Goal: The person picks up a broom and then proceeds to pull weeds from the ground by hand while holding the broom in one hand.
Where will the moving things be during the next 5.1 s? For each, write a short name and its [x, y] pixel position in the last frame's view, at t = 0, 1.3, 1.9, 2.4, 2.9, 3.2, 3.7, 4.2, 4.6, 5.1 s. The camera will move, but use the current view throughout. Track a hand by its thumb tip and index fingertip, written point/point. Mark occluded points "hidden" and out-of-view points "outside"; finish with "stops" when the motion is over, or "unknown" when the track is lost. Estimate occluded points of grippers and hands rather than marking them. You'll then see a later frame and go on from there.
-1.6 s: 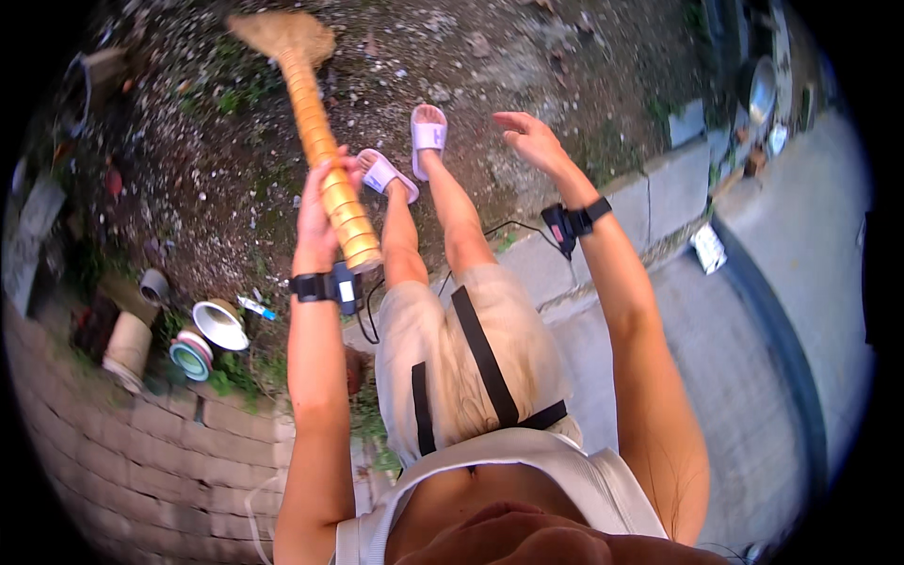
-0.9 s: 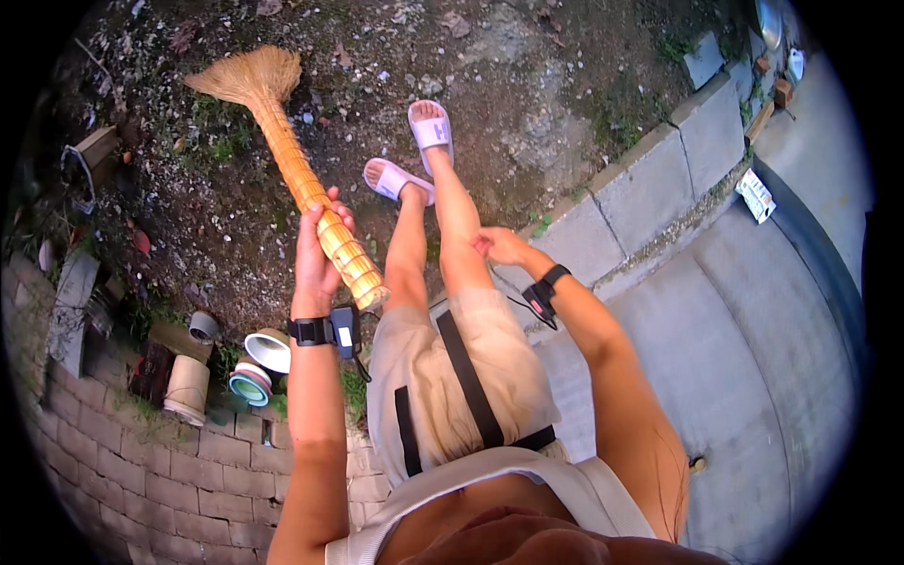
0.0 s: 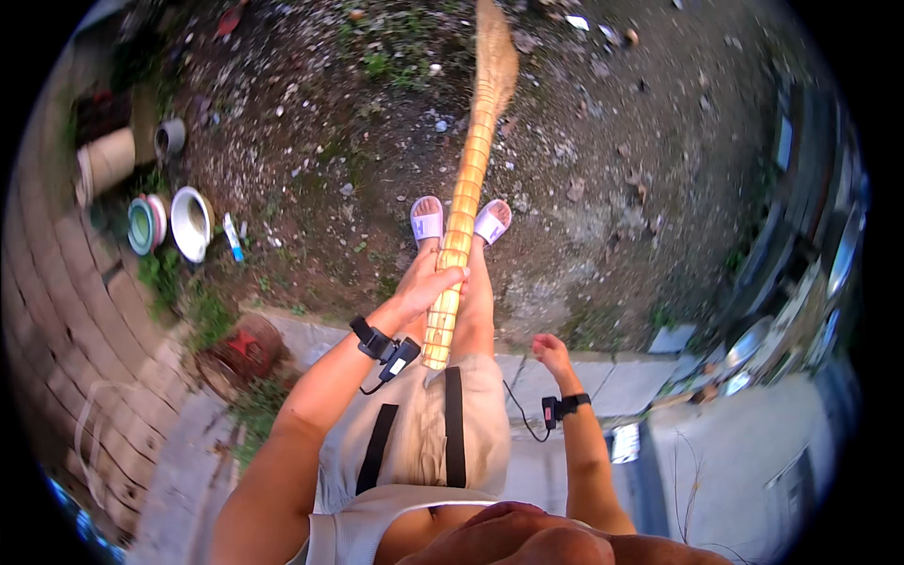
straw broom: [475, 158] [222, 281] [285, 204] [295, 192] [297, 190] [297, 189] [300, 178] stops
left hand: [466, 271]/[467, 259] [247, 345]/[257, 323] [299, 220]/[304, 205] [314, 212]/[318, 198] [317, 212]/[322, 199] [316, 211]/[322, 198] [328, 202]/[329, 190] stops
right hand: [533, 344]/[530, 337] [392, 126]/[396, 106] [383, 162]/[379, 154] [381, 174]/[391, 171] [365, 132]/[371, 121] [365, 135]/[371, 123] [374, 161]/[380, 156] [381, 85]/[382, 79] [387, 87]/[393, 84] [397, 164]/[410, 159]

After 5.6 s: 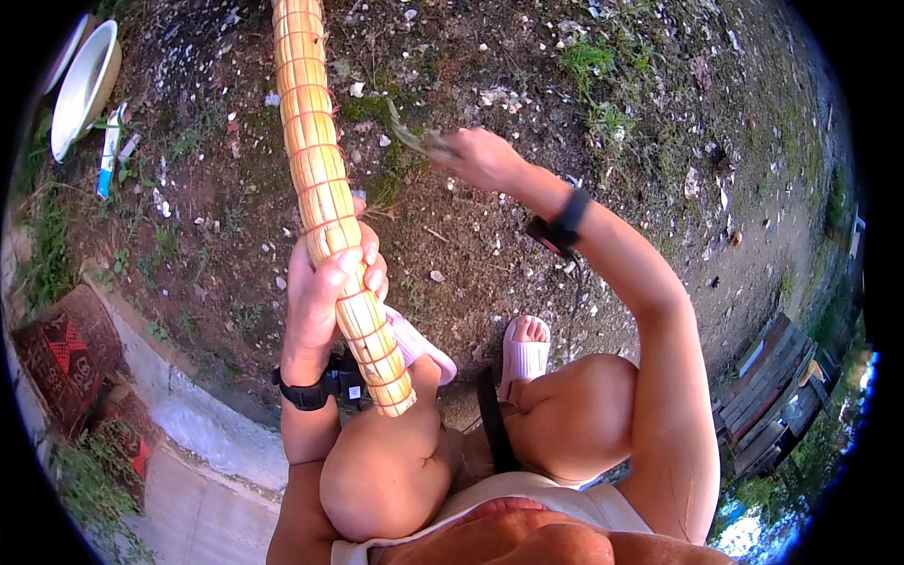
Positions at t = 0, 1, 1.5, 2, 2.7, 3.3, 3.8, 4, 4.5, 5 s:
straw broom: [312, 148] [336, 78] [342, 76] [347, 75] [355, 73] [359, 71] [363, 70] [357, 74] [357, 69] [381, 58]
long thin green weed: [414, 137] [612, 103] stops
left hand: [354, 251]/[364, 202] [381, 240]/[374, 193] [383, 237]/[376, 191] unknown
right hand: [431, 166]/[448, 173] [586, 132]/[587, 132] [601, 134]/[603, 133] [585, 141]/[589, 136] [606, 111]/[606, 113] [614, 135]/[616, 135] [582, 156]/[595, 158] [562, 199]/[560, 200] [610, 170]/[620, 173] [645, 149]/[648, 149]

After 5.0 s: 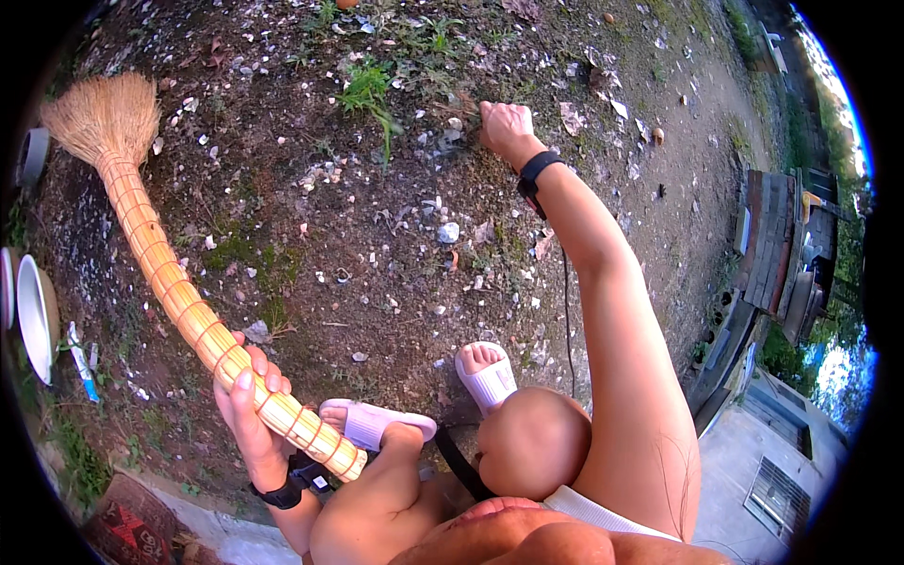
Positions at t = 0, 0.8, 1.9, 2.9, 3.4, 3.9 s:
straw broom: [158, 266] hidden [155, 243] [156, 244] [164, 240] [163, 243]
flat gray-green weed: [463, 110] [478, 124] [477, 102] [551, 86] [576, 89] [576, 89]
right hand: [486, 122]/[490, 119] [507, 117]/[507, 111] [500, 108]/[497, 93] [558, 97]/[572, 71] [503, 96]/[507, 94] [501, 97]/[508, 99]

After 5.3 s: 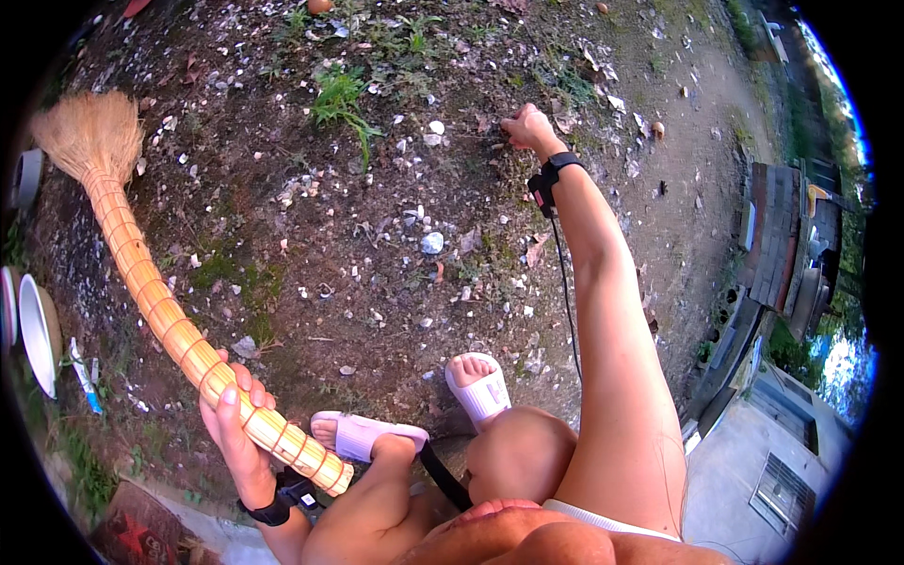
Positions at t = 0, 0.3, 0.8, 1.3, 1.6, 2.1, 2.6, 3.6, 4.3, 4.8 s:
straw broom: [137, 275] [139, 277] [142, 288] [142, 307] [140, 302] [135, 306] [116, 310] [120, 271] [116, 233] [114, 226]
bushy green weed: [336, 96] [336, 96] [336, 96] [352, 93] [346, 99] [338, 124] hidden hidden hidden hidden
left hand: [229, 389]/[218, 353] [229, 391]/[219, 355] [232, 389]/[223, 352] [228, 400]/[222, 363] [229, 399]/[223, 362] [224, 404]/[220, 364] [202, 427]/[200, 363] [174, 394]/[182, 339] [166, 389]/[184, 334] [159, 387]/[180, 333]
right hand: [502, 122]/[512, 122] [503, 126]/[513, 134] [489, 96]/[489, 83] [346, 109]/[348, 100] [348, 117]/[354, 120] [367, 141]/[377, 149] [584, 100]/[595, 63] [286, 174]/[297, 170] [279, 99]/[281, 97] [292, 77]/[299, 74]

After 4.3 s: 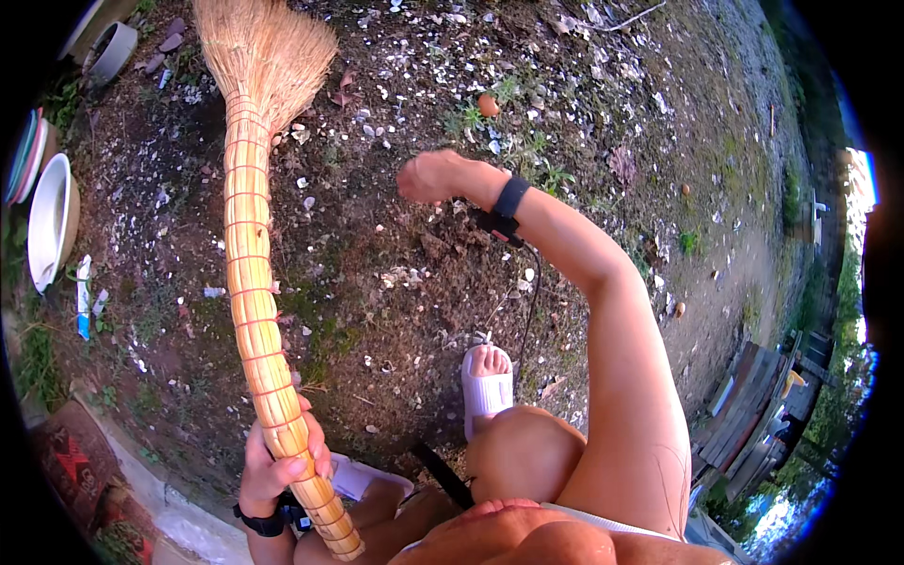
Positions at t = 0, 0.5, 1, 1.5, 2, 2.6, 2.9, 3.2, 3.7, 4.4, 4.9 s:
straw broom: [249, 268] [248, 260] [249, 259] [247, 258] [241, 261] [247, 246] [246, 249] stops
right hand: [420, 179]/[419, 173] [439, 162]/[444, 161] [489, 88]/[491, 89] [464, 113]/[471, 104] [460, 149]/[466, 152] [499, 89]/[500, 94] [485, 92]/[495, 92] [503, 143]/[514, 126] [519, 146]/[519, 138] [560, 126]/[559, 133] [508, 170]/[510, 172]

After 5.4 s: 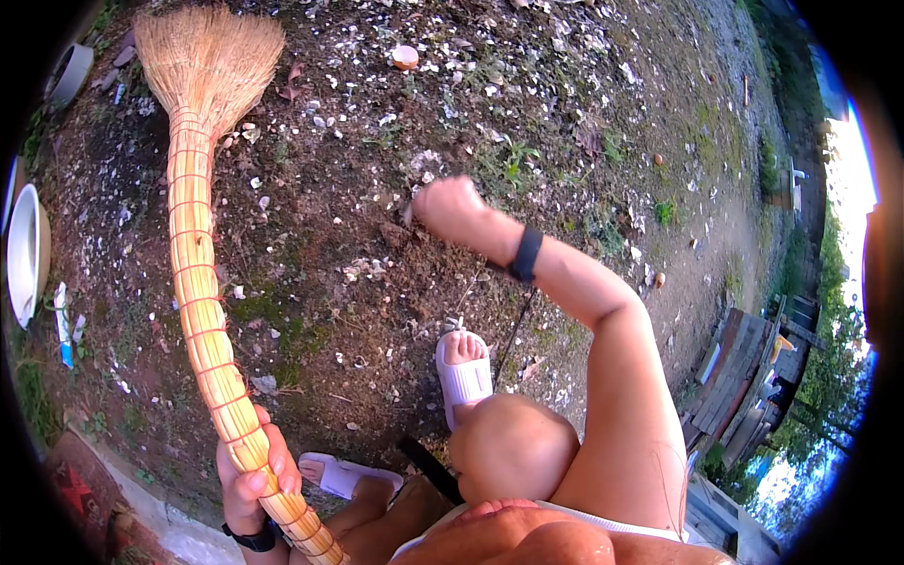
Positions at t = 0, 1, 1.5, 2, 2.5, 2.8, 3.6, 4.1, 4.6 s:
right hand: [442, 204]/[442, 197] [498, 179]/[500, 174] [466, 184]/[495, 177] [463, 186]/[477, 181] [472, 204]/[475, 199] [477, 200]/[503, 194] [608, 185]/[623, 166] [473, 226]/[493, 229] [541, 166]/[543, 171]

